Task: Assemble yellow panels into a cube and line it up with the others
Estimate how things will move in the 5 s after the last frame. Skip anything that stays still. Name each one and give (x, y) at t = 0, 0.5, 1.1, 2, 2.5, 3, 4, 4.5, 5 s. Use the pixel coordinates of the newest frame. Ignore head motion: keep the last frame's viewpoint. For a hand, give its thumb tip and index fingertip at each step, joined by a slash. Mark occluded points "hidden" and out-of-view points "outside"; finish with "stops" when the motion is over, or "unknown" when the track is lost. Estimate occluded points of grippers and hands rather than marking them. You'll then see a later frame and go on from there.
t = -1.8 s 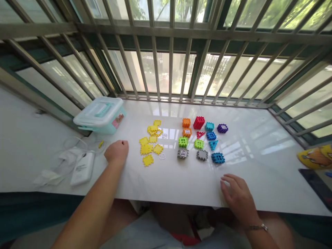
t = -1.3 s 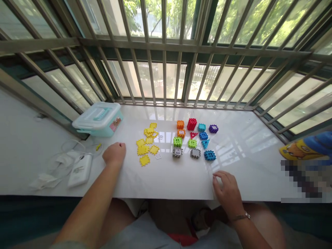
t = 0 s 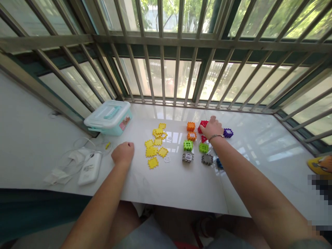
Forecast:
left hand: (128, 144)/(128, 148) (128, 144)/(128, 148) (128, 144)/(128, 148) (128, 144)/(128, 148) (128, 144)/(128, 148) (128, 144)/(128, 148) (133, 149)/(132, 154) (141, 171)/(139, 178) (162, 161)/(155, 146)
right hand: (200, 126)/(211, 118) (200, 126)/(210, 118) (200, 126)/(210, 119) (201, 126)/(210, 120) (200, 126)/(210, 119) (203, 126)/(214, 119) (235, 189)/(236, 182) stops

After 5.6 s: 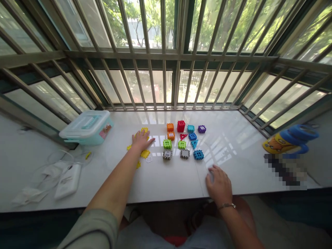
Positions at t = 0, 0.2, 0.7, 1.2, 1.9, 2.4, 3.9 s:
yellow square panel: hidden hidden hidden hidden (137, 152) (143, 157) (153, 165)
yellow square panel: (145, 129) (145, 132) (144, 138) (139, 139) stops
left hand: (154, 138)/(149, 132) (153, 140)/(148, 134) (148, 147)/(147, 141) (133, 141)/(135, 140) (135, 146)/(134, 145) (143, 151)/(141, 149) (153, 170)/(155, 162)
right hand: (210, 175)/(210, 169) (210, 175)/(210, 170) (210, 175)/(210, 170) (210, 176)/(210, 170) (210, 176)/(211, 171) (200, 178)/(201, 173) (154, 167)/(154, 169)

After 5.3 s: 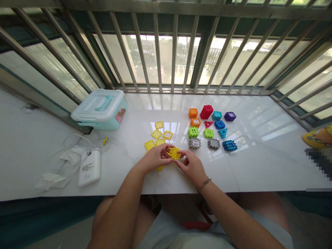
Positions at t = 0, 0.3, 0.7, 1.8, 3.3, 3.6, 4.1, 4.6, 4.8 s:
left hand: (173, 161)/(174, 149) (173, 161)/(174, 149) (172, 162)/(175, 149) (178, 159)/(177, 145) (180, 153)/(175, 150) (181, 153)/(176, 150) (181, 152)/(177, 151) (179, 150)/(177, 151) (179, 150)/(177, 152)
right hand: (176, 161)/(177, 154) (176, 161)/(176, 160) (178, 162)/(177, 161) (186, 153)/(185, 161) (188, 151)/(188, 161) stops

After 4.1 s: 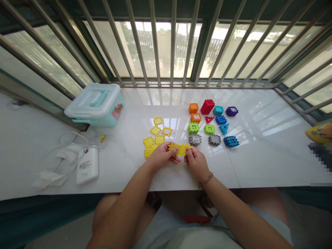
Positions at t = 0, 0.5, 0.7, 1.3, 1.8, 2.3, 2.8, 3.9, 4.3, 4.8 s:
yellow square panel: (174, 149) (174, 150) (174, 151) (174, 151) (173, 150) (173, 150) (172, 151) (176, 148) (175, 149) (167, 146)
left hand: (180, 149)/(177, 148) (179, 146)/(177, 148) (179, 146)/(177, 149) (180, 148)/(177, 148) (181, 151)/(176, 148) (181, 149)/(177, 149) (180, 147)/(176, 149) (180, 149)/(174, 140) (177, 147)/(174, 147) (167, 140)/(164, 141)

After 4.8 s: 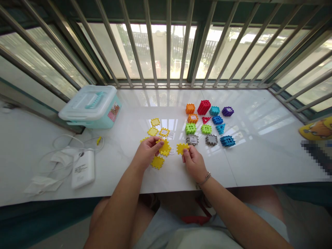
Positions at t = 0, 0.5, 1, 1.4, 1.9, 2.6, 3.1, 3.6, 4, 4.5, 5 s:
yellow square panel: (164, 147) (172, 146) (172, 147) (173, 150) (173, 152) (174, 154) (174, 154) (177, 153) (192, 162) (190, 162) (176, 157)
yellow frame panel: (164, 132) (164, 132) (164, 132) (164, 132) (164, 132) (164, 132) (164, 132) (164, 132) (164, 132) (162, 131) (143, 130)
yellow square panel: (153, 131) (153, 131) (153, 131) (153, 131) (153, 131) (153, 131) (153, 131) (153, 131) (153, 131) (153, 131) (135, 127)
yellow square panel: (156, 141) (156, 141) (156, 141) (156, 141) (156, 141) (156, 141) (156, 141) hidden hidden hidden (134, 137)
yellow square panel: (145, 143) (145, 143) (145, 143) (145, 143) (145, 143) (145, 143) (145, 143) (145, 143) (145, 143) (145, 143) (122, 143)
yellow square panel: (145, 153) (145, 153) (145, 153) (145, 153) (145, 153) (145, 153) (145, 153) (145, 153) (145, 153) (145, 153) (125, 154)
left hand: (164, 141)/(161, 142) (177, 151)/(173, 141) (177, 151)/(176, 142) (175, 153)/(176, 141) (171, 157)/(176, 141) (173, 149)/(178, 147) (174, 153)/(176, 148) (167, 143)/(167, 141) (170, 148)/(170, 144) (173, 145)/(176, 137) (154, 139)/(157, 133)
right hand: (184, 149)/(185, 156) (178, 154)/(178, 153) (178, 154)/(176, 150) (173, 158)/(177, 146) (172, 161)/(175, 149) (174, 162)/(177, 150) (173, 162)/(174, 148) (175, 161)/(180, 151) (191, 166)/(199, 160) (189, 166)/(196, 161) (174, 161)/(183, 159)

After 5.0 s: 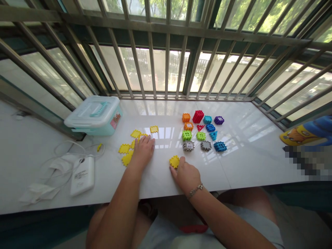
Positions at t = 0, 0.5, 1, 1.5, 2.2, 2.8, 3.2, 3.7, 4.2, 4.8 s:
yellow square panel: (174, 162) (175, 162) (174, 160) (175, 161) (174, 158) (175, 155) (171, 141) (169, 122) (169, 120) (168, 119)
left hand: (153, 145)/(156, 140) (177, 173)/(174, 155) (174, 166)/(174, 155) (174, 166)/(174, 157) (172, 164)/(173, 152) (173, 161)/(174, 163) (170, 145)/(171, 148) (167, 125)/(168, 127) (166, 123)/(168, 123) (139, 141)/(138, 138)
right hand: (172, 166)/(180, 164) (200, 169)/(204, 164) (210, 171)/(210, 170) stops

